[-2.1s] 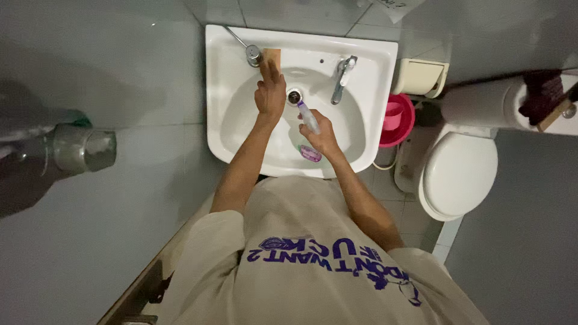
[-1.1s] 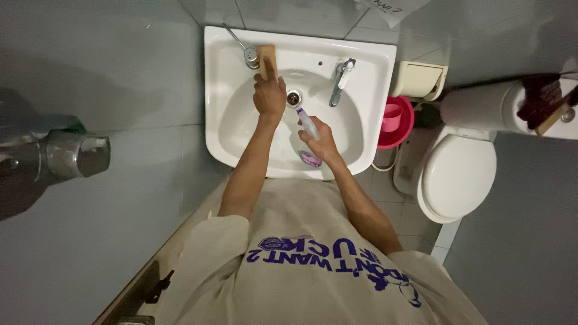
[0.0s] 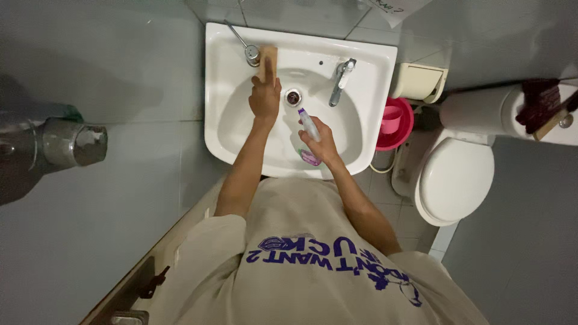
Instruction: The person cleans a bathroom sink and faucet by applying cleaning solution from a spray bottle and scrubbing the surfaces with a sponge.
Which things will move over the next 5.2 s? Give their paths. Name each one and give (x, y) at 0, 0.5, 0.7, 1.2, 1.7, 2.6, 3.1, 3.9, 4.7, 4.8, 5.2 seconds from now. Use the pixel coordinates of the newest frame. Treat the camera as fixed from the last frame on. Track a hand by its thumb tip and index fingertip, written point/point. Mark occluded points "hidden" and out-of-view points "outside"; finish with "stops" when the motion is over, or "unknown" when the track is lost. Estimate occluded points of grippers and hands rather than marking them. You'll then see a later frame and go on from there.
wooden scrub brush: (268, 65) (270, 64) (270, 63) (267, 63) (269, 65) (283, 67) (277, 67) (278, 63) (272, 65) (281, 64) (278, 64)
left hand: (277, 81)/(267, 59) (279, 82)/(269, 58) (280, 79)/(270, 57) (277, 78)/(265, 56) (278, 81)/(269, 59) (289, 85)/(284, 60) (286, 84)/(276, 60) (285, 80)/(278, 58) (283, 80)/(271, 58) (290, 81)/(281, 57) (287, 79)/(277, 55)

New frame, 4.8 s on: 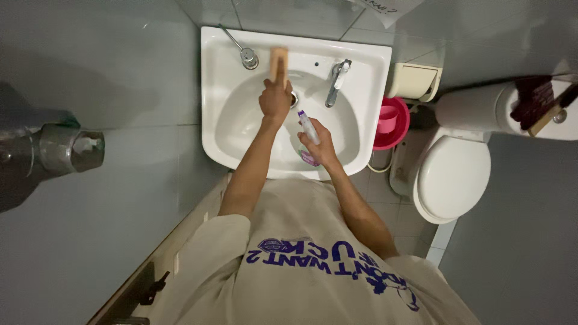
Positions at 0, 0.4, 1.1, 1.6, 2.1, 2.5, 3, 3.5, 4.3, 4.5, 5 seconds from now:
wooden scrub brush: (279, 66) (276, 66) (284, 67) (286, 65) (307, 68) (279, 67) (257, 96) (244, 111) (240, 111) (240, 110) (242, 86)
spray bottle with purple nozzle: (309, 138) (310, 138) (311, 138) (311, 138) (313, 137) (311, 135) (305, 127) (290, 122) (288, 120) (289, 121) (296, 133)
left hand: (288, 83)/(279, 59) (286, 81)/(276, 57) (293, 83)/(283, 60) (294, 84)/(286, 58) (309, 88)/(311, 62) (288, 84)/(277, 63) (265, 110)/(261, 107) (257, 125)/(249, 118) (249, 126)/(248, 118) (245, 123)/(245, 118) (257, 94)/(236, 82)
right hand: (299, 135)/(301, 123) (301, 135)/(303, 122) (301, 135)/(303, 123) (302, 134)/(305, 122) (303, 133)/(305, 122) (302, 133)/(304, 121) (297, 125)/(297, 110) (284, 118)/(283, 105) (280, 115)/(278, 103) (281, 117)/(279, 108) (288, 130)/(285, 118)

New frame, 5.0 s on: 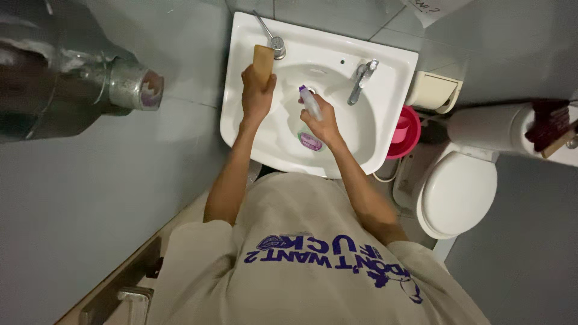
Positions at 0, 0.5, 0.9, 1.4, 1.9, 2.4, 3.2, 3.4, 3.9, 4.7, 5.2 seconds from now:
wooden scrub brush: (262, 66) (278, 60) (268, 64) (282, 57) (271, 63) (280, 58) (278, 61) (280, 58) (265, 63) (255, 64) (271, 50)
spray bottle with purple nozzle: (311, 117) (316, 120) (316, 120) (315, 120) (315, 121) (315, 121) (314, 122) (315, 122) (314, 120) (306, 100) (311, 110)
left hand: (276, 75)/(256, 61) (271, 72)/(270, 58) (265, 77)/(257, 64) (281, 64)/(272, 53) (269, 71)/(260, 64) (276, 66)/(269, 59) (273, 67)/(266, 55) (273, 68)/(267, 56) (265, 63)/(265, 62) (263, 70)/(243, 56) (275, 67)/(277, 43)
right hand: (303, 113)/(301, 102) (309, 116)/(307, 105) (309, 116)/(308, 106) (307, 116)/(306, 105) (308, 117)/(306, 106) (307, 117)/(305, 107) (307, 118)/(305, 108) (307, 118)/(305, 108) (305, 115)/(305, 102) (297, 91)/(297, 82) (303, 103)/(302, 92)

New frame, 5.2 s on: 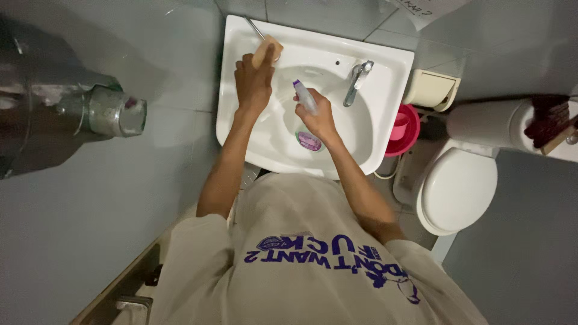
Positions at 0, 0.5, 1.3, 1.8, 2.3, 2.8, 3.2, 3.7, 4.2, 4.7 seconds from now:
wooden scrub brush: (266, 53) (259, 50) (260, 43) (262, 43) (268, 47) (270, 47) (259, 49) (264, 52) (264, 57) (263, 59)
spray bottle with purple nozzle: (307, 113) (311, 119) (312, 124) (312, 127) stops
left hand: (270, 70)/(271, 46) (266, 65)/(264, 43) (261, 60)/(264, 34) (263, 63)/(266, 36) (265, 67)/(273, 42) (270, 65)/(277, 43) (264, 65)/(264, 40) (271, 68)/(268, 45) (269, 72)/(267, 48) (273, 75)/(264, 49)
right hand: (299, 106)/(297, 95) (302, 114)/(300, 104) (303, 118)/(301, 109) (304, 122)/(302, 113) stops

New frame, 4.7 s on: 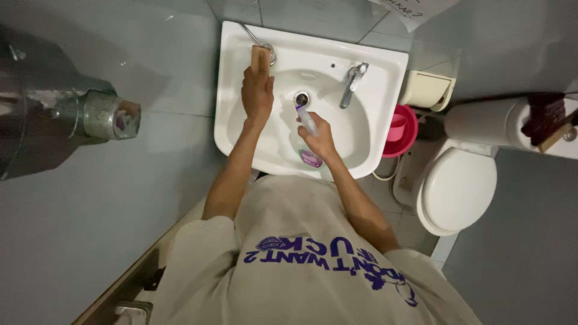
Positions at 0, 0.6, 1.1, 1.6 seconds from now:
left hand: (271, 80)/(261, 55) (280, 74)/(255, 57) (282, 77)/(257, 62) (283, 74)/(254, 64)

